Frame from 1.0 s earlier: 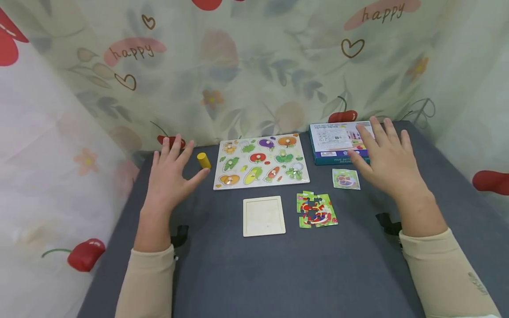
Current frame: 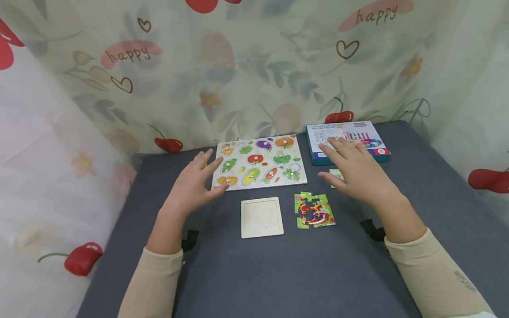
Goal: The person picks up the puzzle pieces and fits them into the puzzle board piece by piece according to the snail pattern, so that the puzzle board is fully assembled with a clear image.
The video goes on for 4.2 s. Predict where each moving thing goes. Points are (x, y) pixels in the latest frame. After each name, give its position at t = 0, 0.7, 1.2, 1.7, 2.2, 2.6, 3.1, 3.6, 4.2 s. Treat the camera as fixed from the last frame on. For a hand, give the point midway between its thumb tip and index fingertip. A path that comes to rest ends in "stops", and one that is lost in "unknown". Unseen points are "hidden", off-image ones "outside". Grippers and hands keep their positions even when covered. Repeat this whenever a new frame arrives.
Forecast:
left hand: (226, 172) (235, 191) (241, 203) (244, 206) (247, 211) stops
right hand: (318, 161) (315, 166) (306, 168) (290, 181) (292, 189) (297, 196) (300, 200) stops

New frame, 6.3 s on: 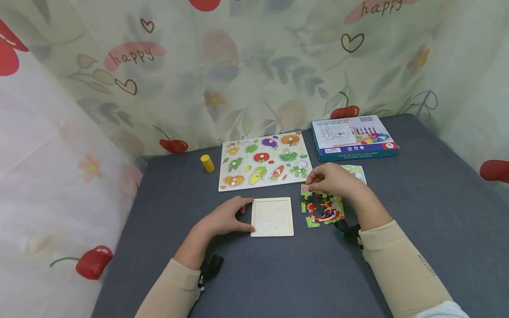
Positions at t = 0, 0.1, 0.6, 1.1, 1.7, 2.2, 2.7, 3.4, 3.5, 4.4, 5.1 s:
green corner puzzle piece with pink flower: (307, 190) (307, 188) (305, 180) (296, 171) (285, 173) (271, 181) (263, 186) (255, 201) (257, 203) (262, 206) (262, 207)
right hand: (306, 186) (306, 183) (304, 172) (297, 164) (288, 171) (274, 178) (266, 184) (257, 199) (258, 200) (262, 203) (263, 205)

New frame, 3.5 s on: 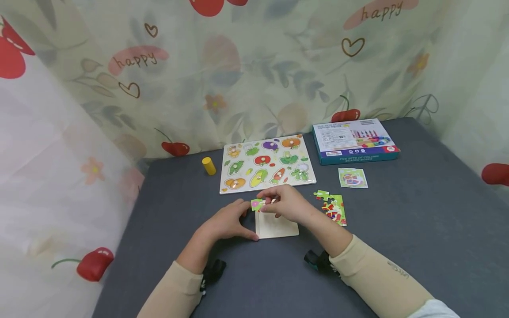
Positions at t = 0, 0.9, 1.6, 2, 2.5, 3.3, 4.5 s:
right hand: (259, 202) (263, 205) (264, 208) (263, 208) (262, 200) (271, 191) (301, 172)

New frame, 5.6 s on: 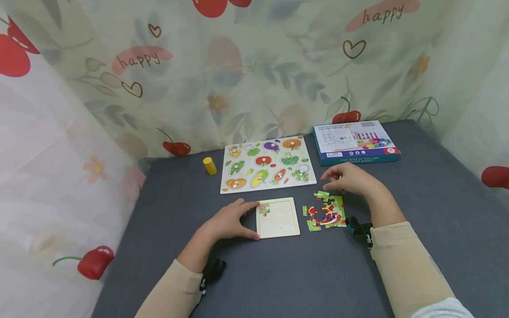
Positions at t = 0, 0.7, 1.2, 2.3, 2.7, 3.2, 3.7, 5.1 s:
green edge puzzle piece with tabs: (322, 195) (320, 194) (319, 193) (320, 171) (312, 172) (297, 180) (283, 187) (273, 203)
right hand: (320, 183) (320, 194) (319, 194) (321, 175) (314, 174) (299, 182) (286, 190) (275, 203)

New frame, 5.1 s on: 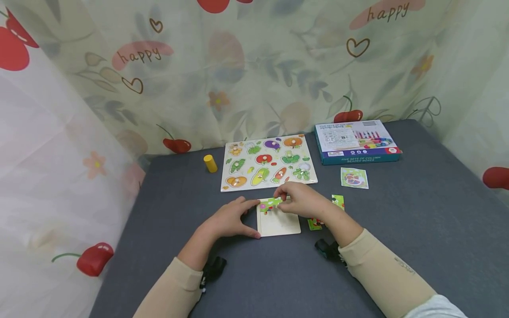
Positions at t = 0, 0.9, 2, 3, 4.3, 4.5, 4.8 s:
right hand: (276, 201) (276, 202) (277, 206) (287, 185) (328, 177) (331, 181) (335, 193)

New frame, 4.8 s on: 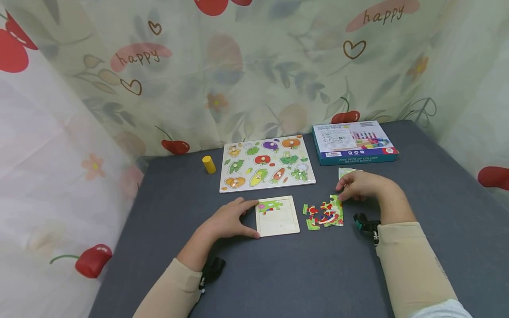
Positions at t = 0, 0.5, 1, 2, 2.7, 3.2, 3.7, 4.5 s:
light green corner puzzle piece: (336, 200) (335, 199) (333, 195) (332, 162) (309, 162) (297, 172) (288, 184) (284, 199)
right hand: (333, 193) (333, 199) (330, 194) (332, 160) (309, 158) (297, 169) (289, 181) (285, 195)

